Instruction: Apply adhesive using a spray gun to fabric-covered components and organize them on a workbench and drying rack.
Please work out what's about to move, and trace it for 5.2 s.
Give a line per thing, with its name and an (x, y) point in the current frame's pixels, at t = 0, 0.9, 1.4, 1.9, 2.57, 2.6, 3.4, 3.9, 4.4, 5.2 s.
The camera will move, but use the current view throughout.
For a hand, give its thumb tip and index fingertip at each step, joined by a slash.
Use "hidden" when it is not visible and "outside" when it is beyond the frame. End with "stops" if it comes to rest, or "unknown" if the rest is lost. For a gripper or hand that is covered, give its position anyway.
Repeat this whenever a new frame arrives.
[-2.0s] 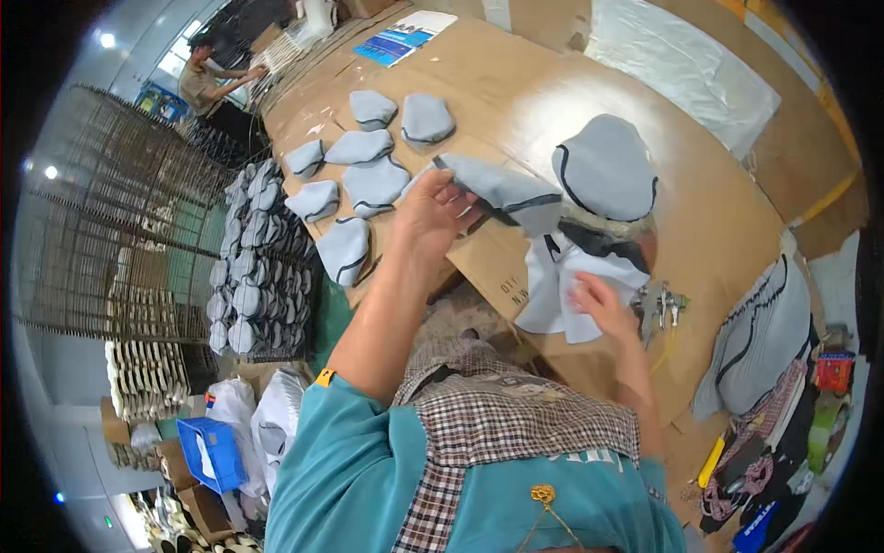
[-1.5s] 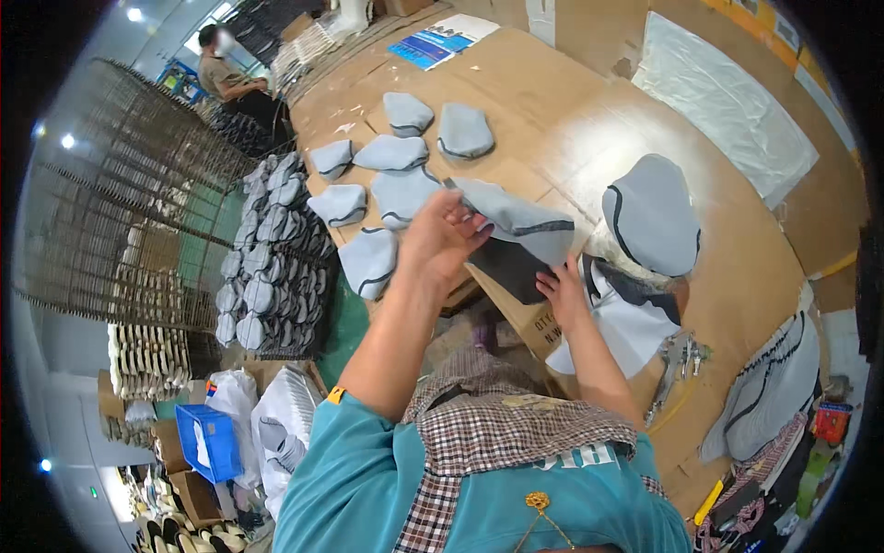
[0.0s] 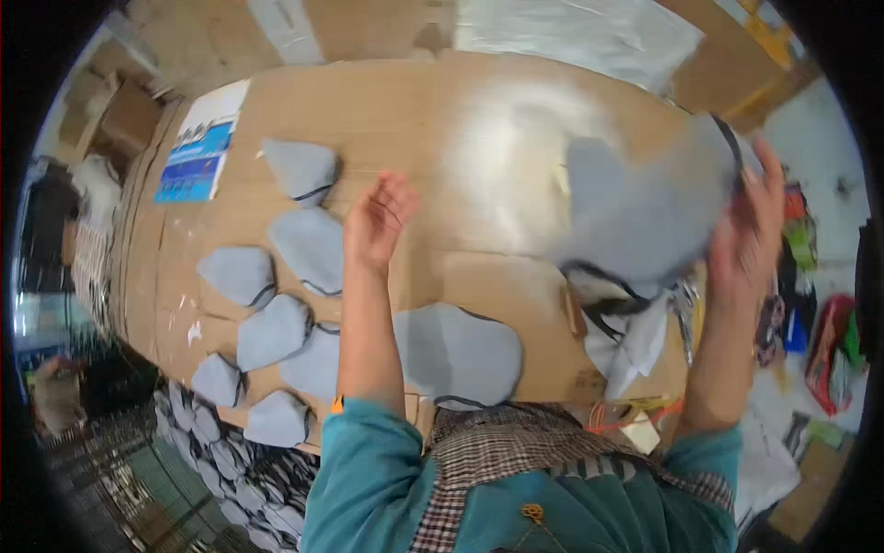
gray saddle cover with black trim: (656, 214) (686, 242) (603, 215) (630, 225) stops
metal spray gun with hoses: (685, 307) (685, 307) (685, 307) (681, 293) (750, 449) (751, 454) (736, 511) (810, 423) (816, 383) (817, 421)
left hand: (372, 184)/(390, 173) (631, 270)/(628, 243) (554, 255)/(528, 243) (566, 223)/(521, 210) (505, 310)/(507, 298) (498, 314)/(502, 302) (377, 380)/(400, 371) (378, 422)/(396, 403) (450, 414)/(471, 412) (523, 346)/(518, 338)
right hand: (749, 170)/(749, 138) (727, 225)/(711, 196) (652, 226)/(655, 206) (664, 315)/(679, 286) (739, 455)/(747, 423) (737, 465)/(747, 432) (722, 509)/(744, 478) (796, 422)/(807, 381) (802, 390)/(804, 355) (804, 431)/(813, 391)

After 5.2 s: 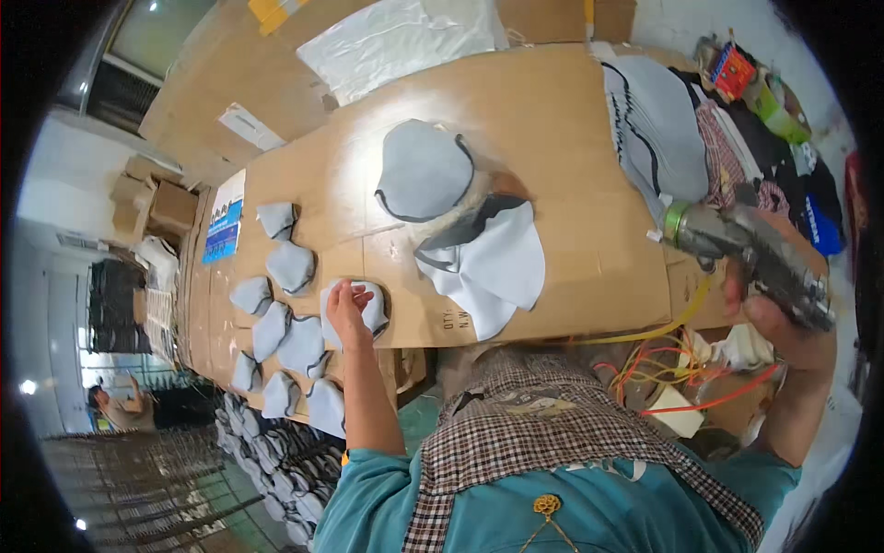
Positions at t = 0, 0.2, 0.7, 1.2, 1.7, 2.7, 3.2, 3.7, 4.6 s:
gray saddle cover with black trim: (423, 170) (423, 170) (423, 170) (423, 170) (423, 170) (421, 169) (419, 173) (422, 198) (297, 487)
metal spray gun with hoses: (749, 257) (752, 237) (679, 187) (702, 79) (758, 141) (757, 135) (648, 173) (578, 217) (578, 217)
left hand: (345, 284)/(350, 281) (341, 295)/(345, 290) (348, 305)/(351, 299) (341, 312)/(343, 306) (372, 286)/(370, 282) (410, 216)/(411, 226) (394, 201)/(395, 208) (401, 242)/(407, 248) (296, 514)/(297, 508)
right hand: (748, 307)/(739, 216) (738, 285)/(733, 193) (641, 278)/(637, 128) (703, 144)/(698, 73) (776, 189)/(736, 87) (766, 168)/(740, 117) (653, 191)/(645, 167) (493, 199)/(472, 200) (448, 75)/(449, 74)

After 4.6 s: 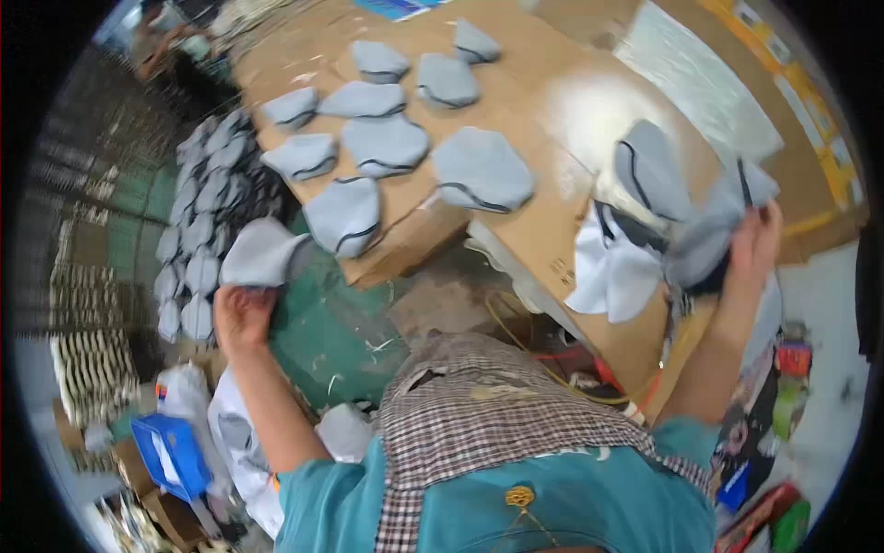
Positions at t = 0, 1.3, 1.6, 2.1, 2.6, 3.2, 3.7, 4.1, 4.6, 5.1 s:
gray saddle cover with black trim: (481, 169) (476, 162) (285, 134) (148, 237) (189, 275) stops
gray saddle cover with black trim: (262, 254) (253, 365) (189, 342) (142, 313) (173, 316) (172, 304) stops
gray saddle cover with black trim: (718, 221) (634, 175) (634, 175) hidden hidden hidden hidden hidden hidden hidden
gray saddle cover with black trim: (290, 106) (290, 106) (290, 106) (290, 106) (290, 106) (290, 106) (201, 142) (184, 220) (192, 229) (192, 229)
left hand: (231, 283)/(237, 277) (232, 374)/(237, 376) (186, 360)/(190, 361) (135, 328)/(138, 329) (207, 340)/(212, 341) (213, 349)/(224, 357) (230, 317)/(232, 318) (223, 331)/(225, 332) (217, 273)/(217, 272) (305, 180)/(303, 171)
right hand: (768, 196)/(765, 193) (538, 153)/(538, 154) (304, 108)/(320, 88) (146, 230)/(151, 215) (214, 272)/(220, 266) (334, 111)/(338, 114) (202, 132)/(205, 126) (190, 222)/(197, 219) (269, 188)/(275, 185) (420, 205)/(432, 205)

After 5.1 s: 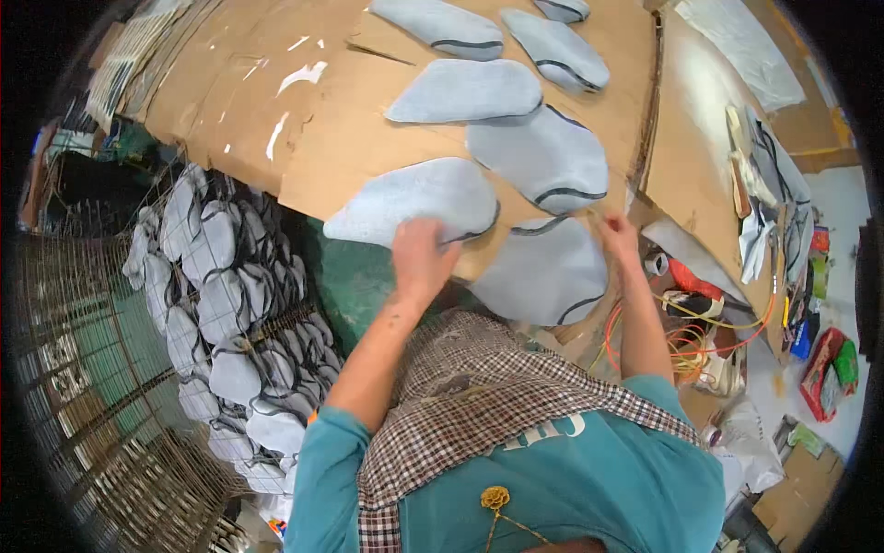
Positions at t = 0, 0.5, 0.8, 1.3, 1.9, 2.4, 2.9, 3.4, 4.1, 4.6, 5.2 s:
gray saddle cover with black trim: (414, 200) (398, 210) (307, 253) (272, 297) (218, 361) (129, 329) (194, 335) (200, 321) stops
gray saddle cover with black trim: (546, 270) (546, 268) (546, 261) (549, 264) (375, 286) (129, 248) (155, 212) (185, 255) (180, 275) (192, 273) (192, 262)
gray saddle cover with black trim: (541, 156) (541, 156) (541, 156) (553, 172) (305, 207) (113, 197) (141, 180) (149, 201) (172, 201) stops
left hand: (452, 245)/(440, 232) (369, 237)/(362, 228) (274, 280)/(260, 273) (255, 327)/(245, 321) (205, 382)/(196, 374) (160, 348)/(146, 350) (215, 342)/(204, 345) (231, 331)/(215, 330) (247, 320)/(224, 330) (236, 271)/(221, 266) (212, 301)/(208, 305)
right hand: (597, 222)/(604, 216) (579, 228)/(580, 225) (591, 215)/(586, 210) (613, 208)/(608, 215) (444, 109)/(463, 122) (118, 183)/(132, 183) (132, 161)/(148, 157) (175, 199)/(193, 194) (185, 267)/(175, 260) (181, 275)/(175, 278) (256, 108)/(258, 101)

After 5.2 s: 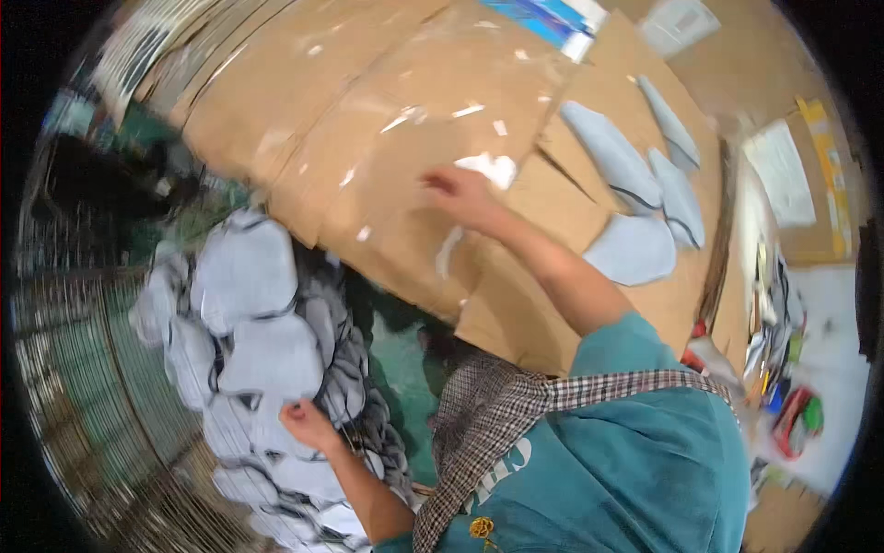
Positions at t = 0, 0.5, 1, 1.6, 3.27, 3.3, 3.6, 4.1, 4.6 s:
gray saddle cover with black trim: (631, 249) (615, 251) (625, 255) (499, 283) (205, 412) stops
gray saddle cover with black trim: (612, 155) (612, 155) (612, 155) (650, 199) (181, 347) stops
gray saddle cover with black trim: (677, 198) (677, 198) (677, 198) (692, 204) (157, 296) stops
left hand: (302, 403)/(294, 405) (274, 394)/(276, 398) (597, 270)/(597, 263) (506, 337)/(465, 273) (213, 434)/(222, 419) (220, 434)/(231, 417) (241, 461)/(249, 455) (258, 462)/(261, 456) (312, 490)/(312, 488)
right hand: (429, 191)/(424, 178) (665, 248)/(665, 250) (644, 280)/(635, 265) (679, 232)/(677, 229) (186, 293)/(198, 272) (198, 293)/(211, 271) (286, 222)/(287, 210) (691, 199)/(689, 198) (645, 120)/(641, 120)

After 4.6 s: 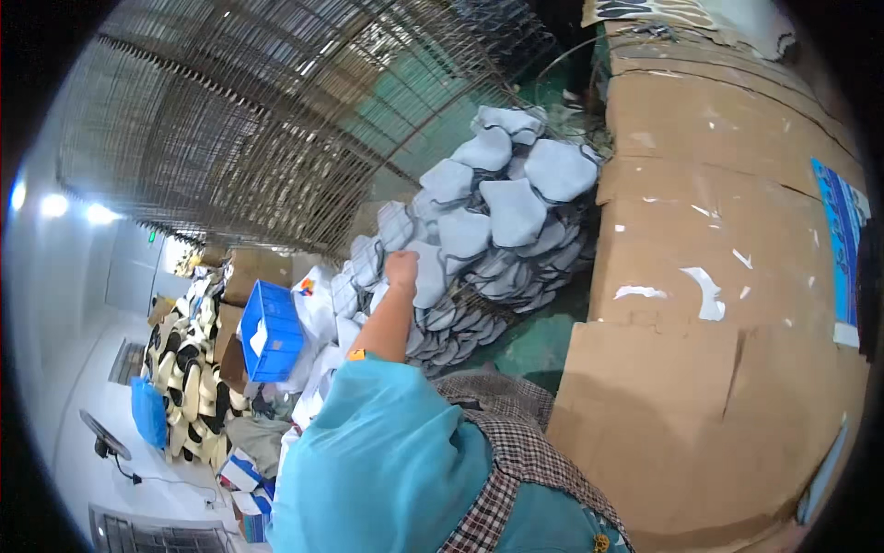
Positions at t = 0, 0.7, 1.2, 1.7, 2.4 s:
gray saddle cover with black trim: hidden (473, 170) (348, 206) (361, 241) hidden
left hand: (415, 255)/(415, 258) (343, 295)/(342, 292) (290, 343)/(289, 339) (346, 265)/(351, 270) outside
right hand: (813, 473)/(811, 472) (557, 162)/(568, 153) (395, 204)/(403, 208) (500, 449)/(511, 447) outside

